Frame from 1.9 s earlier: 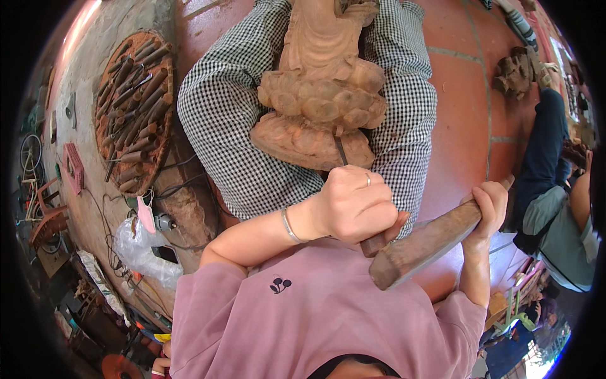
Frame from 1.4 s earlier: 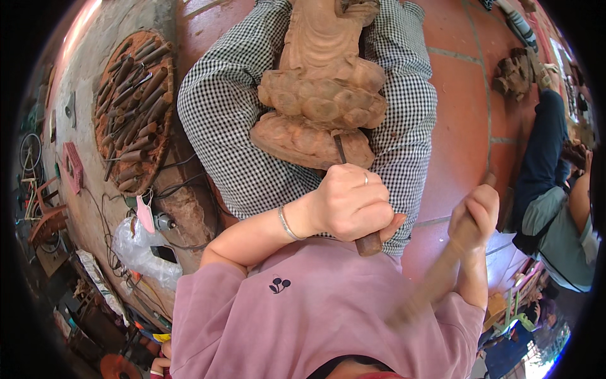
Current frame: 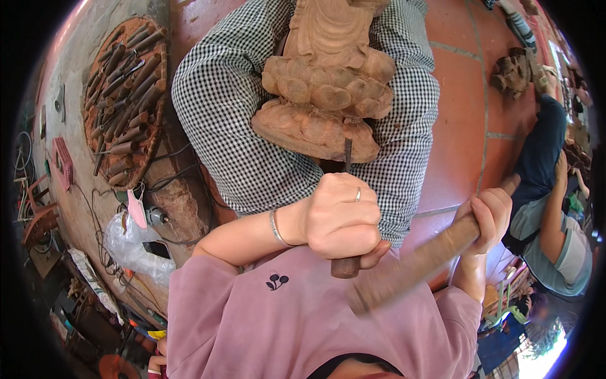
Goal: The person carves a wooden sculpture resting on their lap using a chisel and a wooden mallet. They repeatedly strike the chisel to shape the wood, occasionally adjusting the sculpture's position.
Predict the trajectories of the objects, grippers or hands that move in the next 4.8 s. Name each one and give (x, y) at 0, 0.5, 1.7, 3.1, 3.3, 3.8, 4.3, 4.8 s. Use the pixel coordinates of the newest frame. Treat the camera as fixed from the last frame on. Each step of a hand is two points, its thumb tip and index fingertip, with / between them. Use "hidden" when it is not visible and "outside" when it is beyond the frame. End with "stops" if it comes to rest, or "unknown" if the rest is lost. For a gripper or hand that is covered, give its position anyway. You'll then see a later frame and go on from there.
wood-handled carving chisel: (347, 208) (353, 205) (368, 195) (380, 194) (373, 185) (381, 192) (387, 179) (375, 186)
wooden mallet: (431, 256) (437, 248) (467, 264) (466, 253) (445, 252) (471, 246) (458, 239) (435, 241)
left hand: (375, 234)/(353, 231) (388, 227)/(365, 229) (407, 204)/(383, 214) (421, 211)/(403, 211) (414, 200)/(396, 201) (421, 209)/(405, 209) (431, 190)/(414, 194) (420, 198)/(394, 204)
right hand: (469, 195)/(479, 204) (474, 197)/(479, 206) (461, 193)/(479, 207) (452, 188)/(465, 189) (449, 188)/(463, 195) (450, 188)/(467, 188) (450, 187)/(464, 185) (445, 187)/(459, 187)

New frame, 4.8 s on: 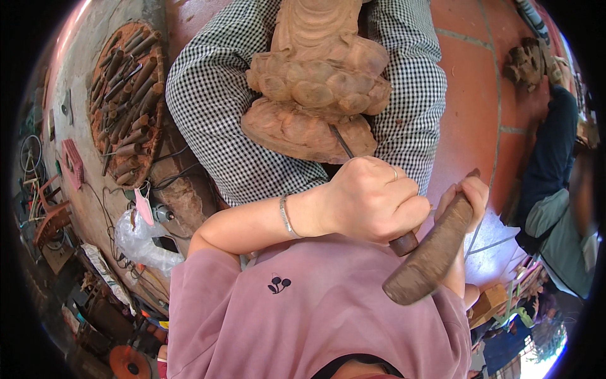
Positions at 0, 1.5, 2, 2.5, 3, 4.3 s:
wood-handled carving chisel: (370, 189) (362, 200) (362, 197) (360, 198) (359, 188) (275, 143)
wooden mallet: (437, 246) (474, 269) (442, 251) (433, 250) (426, 244) (407, 137)
carved wooden statue with lotus base: (317, 71) (317, 71) (317, 71) (317, 71) (317, 71) (312, 40)
left hand: (420, 204)/(390, 210) (411, 212)/(380, 223) (407, 207)/(377, 219) (404, 211)/(376, 222) (402, 201)/(374, 213) (282, 145)/(295, 113)
right hand: (452, 188)/(465, 191) (461, 197)/(481, 203) (460, 194)/(475, 193) (460, 191)/(474, 195) (461, 191)/(473, 196) (406, 148)/(425, 136)

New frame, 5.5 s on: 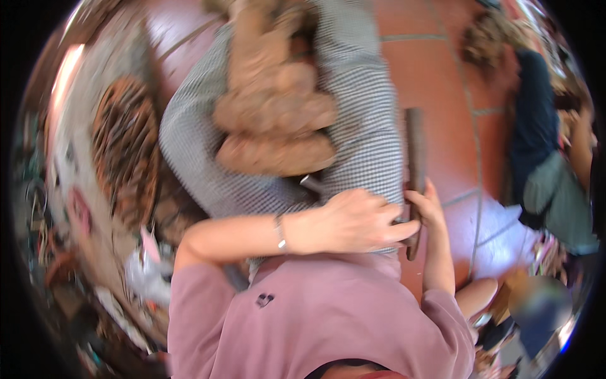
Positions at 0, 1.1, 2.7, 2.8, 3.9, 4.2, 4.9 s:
wood-handled carving chisel: (350, 206) (338, 159) (328, 180) (328, 181) (329, 205) (326, 191) (343, 174)
wooden mallet: (415, 180) (426, 152) (441, 199) (440, 200) (426, 210) (449, 219) (451, 187)
left hand: (392, 242)/(405, 224) (388, 167)/(377, 149) (376, 212)/(374, 187) (376, 213)/(373, 187) (367, 252)/(372, 224) (368, 233)/(372, 204) (392, 204)/(390, 178)
right hand: (404, 190)/(407, 175) (408, 182)/(412, 165) (399, 184)/(408, 174) (396, 184)/(407, 174) (402, 184)/(408, 176) (403, 186)/(416, 178) (400, 188)/(416, 167)

